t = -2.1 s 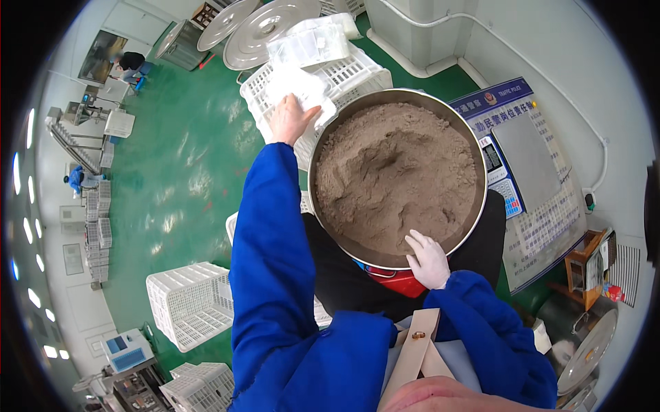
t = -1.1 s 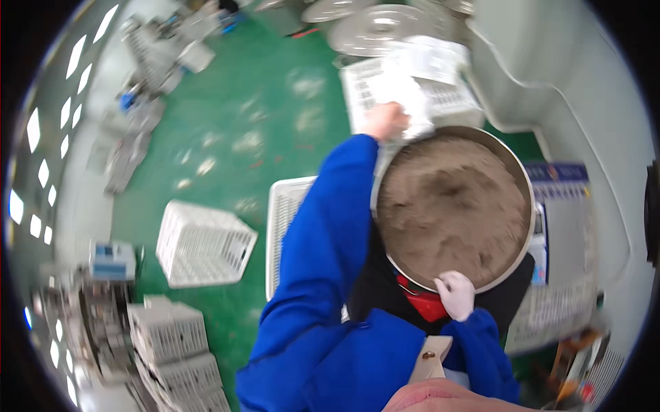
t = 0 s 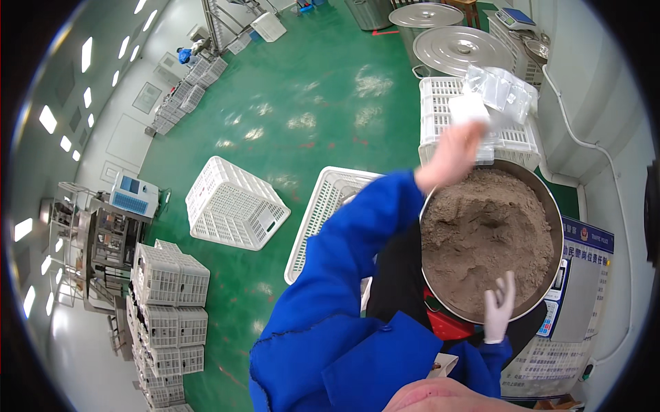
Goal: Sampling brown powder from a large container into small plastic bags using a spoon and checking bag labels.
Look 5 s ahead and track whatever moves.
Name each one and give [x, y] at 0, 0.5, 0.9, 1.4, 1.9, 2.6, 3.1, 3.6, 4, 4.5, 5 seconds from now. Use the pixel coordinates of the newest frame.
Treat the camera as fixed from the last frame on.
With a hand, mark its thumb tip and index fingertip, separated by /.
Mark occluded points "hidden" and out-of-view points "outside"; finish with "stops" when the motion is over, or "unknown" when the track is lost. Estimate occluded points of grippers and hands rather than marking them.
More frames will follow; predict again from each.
small clear labeled zip bag: [469, 111] [488, 280] [484, 304] [476, 315] [464, 312] [457, 321] [476, 312] [477, 307] [469, 316] [467, 314] [473, 312]
left hand: [475, 143]/[483, 138] [470, 259]/[475, 251] [485, 309]/[488, 295] [478, 305]/[485, 302] [465, 303]/[472, 303] [459, 310]/[466, 310] [464, 311]/[475, 300] [461, 316]/[475, 301] [460, 313]/[465, 307] [455, 318]/[460, 312] [460, 315]/[458, 311]
right hand: [489, 294]/[507, 273] [504, 303]/[497, 301] [496, 288]/[493, 300] [483, 292]/[483, 305] [471, 291]/[469, 302] [465, 300]/[466, 310] [487, 295]/[481, 302] [478, 302]/[470, 308] [474, 305]/[468, 313] [469, 304]/[462, 313] [467, 306]/[465, 312]

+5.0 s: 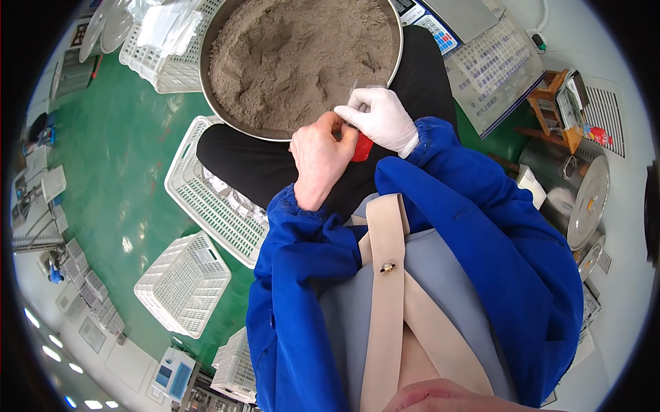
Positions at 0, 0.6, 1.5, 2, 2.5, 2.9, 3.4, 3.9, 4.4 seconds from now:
small clear labeled zip bag: [353, 106] [366, 84] [361, 119] [359, 124] [352, 120] [351, 100] [335, 101] [328, 90] [322, 76]
left hand: [346, 124]/[341, 124] [347, 123]/[342, 123] [352, 131]/[344, 119] [345, 132]/[343, 121] [341, 110]/[356, 127] [332, 100]/[342, 92] [330, 97]/[336, 88] [312, 84]/[313, 94] [325, 93]/[324, 83]
right hand: [337, 111]/[348, 116] [339, 109]/[351, 115] [355, 101]/[355, 112] [348, 110]/[351, 121] [341, 103]/[350, 111] [333, 84]/[341, 93] [330, 88]/[338, 88] [325, 85]/[334, 83] [324, 57]/[322, 55]

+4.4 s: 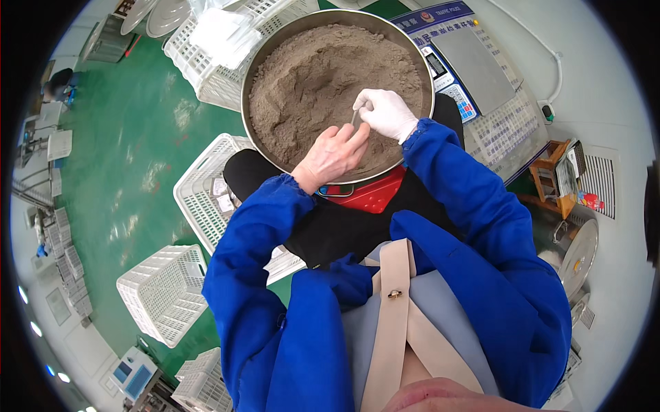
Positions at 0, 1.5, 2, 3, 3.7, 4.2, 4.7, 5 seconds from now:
small clear labeled zip bag: [357, 129] [338, 140] [331, 136] [327, 130] [314, 134] [347, 141] [347, 133] [356, 130]
metal spoon: hidden [388, 117] [359, 114] [351, 85] [357, 122] [348, 120] [381, 121] [383, 122]
left hand: [357, 145]/[358, 136] [339, 159]/[341, 155] [335, 153]/[339, 143] [329, 142]/[331, 140] [320, 144]/[322, 141] [352, 148]/[352, 146] [342, 140]/[347, 136] [345, 144]/[348, 139]
right hand: [361, 110]/[359, 108] [383, 114]/[390, 115] [363, 103]/[360, 112] [368, 79]/[363, 80] [372, 90]/[366, 101] [367, 119]/[370, 113] [388, 121]/[388, 120] [367, 97]/[368, 98]

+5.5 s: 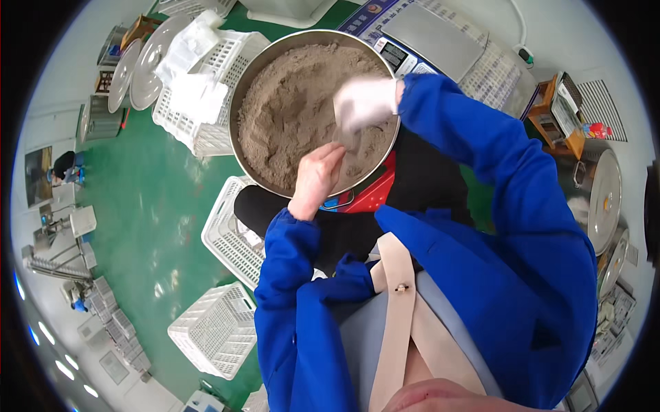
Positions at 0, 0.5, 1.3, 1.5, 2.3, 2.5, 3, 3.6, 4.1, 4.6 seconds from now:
small clear labeled zip bag: [346, 141] [412, 85] [452, 61] [452, 61] [450, 100] [447, 139] [455, 144] [439, 155] [457, 149] [453, 150]
left hand: [341, 157]/[344, 149] [350, 138]/[356, 121] [354, 184]/[355, 179] [356, 163]/[357, 153] [413, 123]/[418, 98] [430, 146]/[439, 128] [433, 161]/[441, 157] [427, 161]/[435, 157] [436, 157]/[438, 154] [438, 154]/[437, 151]
right hand: [355, 118]/[353, 115] [425, 71]/[428, 69] [480, 67]/[481, 72] [482, 67]/[484, 72] [464, 101]/[465, 96] [458, 141]/[459, 136] [490, 159]/[476, 150] [438, 149]/[437, 141] [485, 134]/[489, 135] [466, 157]/[469, 155]

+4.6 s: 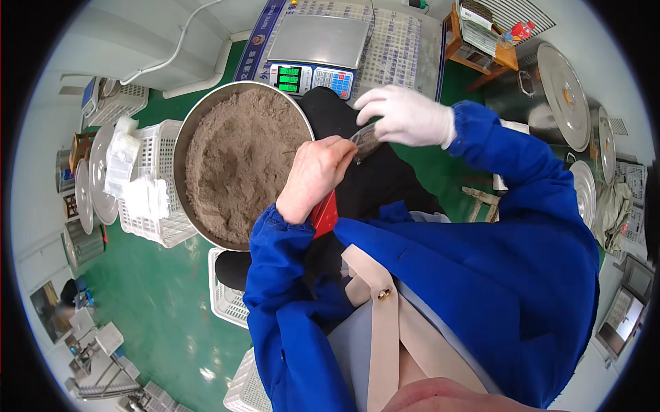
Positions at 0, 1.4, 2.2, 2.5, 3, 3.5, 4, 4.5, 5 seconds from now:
small clear labeled zip bag: hidden hidden [136, 208] [237, 197] [270, 211] [294, 204] [296, 203] [289, 171] [293, 201]
left hand: [352, 153]/[350, 151] [179, 235]/[162, 238] [140, 221]/[138, 215] [227, 222]/[229, 211] [259, 224]/[232, 226] [288, 215]/[287, 206] [294, 215]/[299, 207] [283, 204]/[284, 207] [278, 216]/[276, 217]
right hand: [382, 140]/[383, 136] [299, 208]/[271, 191] [295, 191]/[284, 178] [263, 166]/[261, 178] [287, 193]/[292, 197] [294, 218]/[304, 218] [302, 221]/[309, 218] [289, 198]/[297, 194] [274, 183]/[267, 178]

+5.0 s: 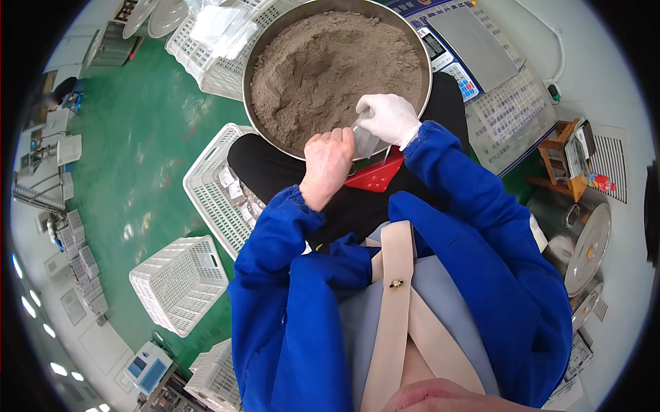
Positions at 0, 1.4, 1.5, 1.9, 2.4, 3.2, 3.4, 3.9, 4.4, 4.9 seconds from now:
small clear labeled zip bag: [367, 142] [342, 121] [343, 124] [319, 122] [335, 127] [325, 126] [339, 119] [342, 122] [307, 133] [343, 121]
metal spoon: hidden hidden hidden [389, 110] [377, 104] [346, 88] [354, 85] [344, 93] [341, 113] [354, 101]
left hand: [343, 143]/[342, 143] [342, 150]/[340, 147] [338, 149]/[338, 147] [323, 149]/[324, 143] [337, 153]/[342, 142] [333, 141]/[332, 142] [344, 135]/[343, 136] [348, 137]/[345, 139] [317, 142]/[317, 142] [350, 138]/[349, 138]
right hand: [363, 114]/[359, 105] [356, 130]/[350, 123] [358, 131]/[352, 125] [390, 114]/[395, 106] [377, 103]/[384, 104] [371, 60]/[362, 70] [380, 50]/[371, 62] [365, 93]/[359, 90] [350, 100]/[344, 107] [378, 74]/[372, 82]

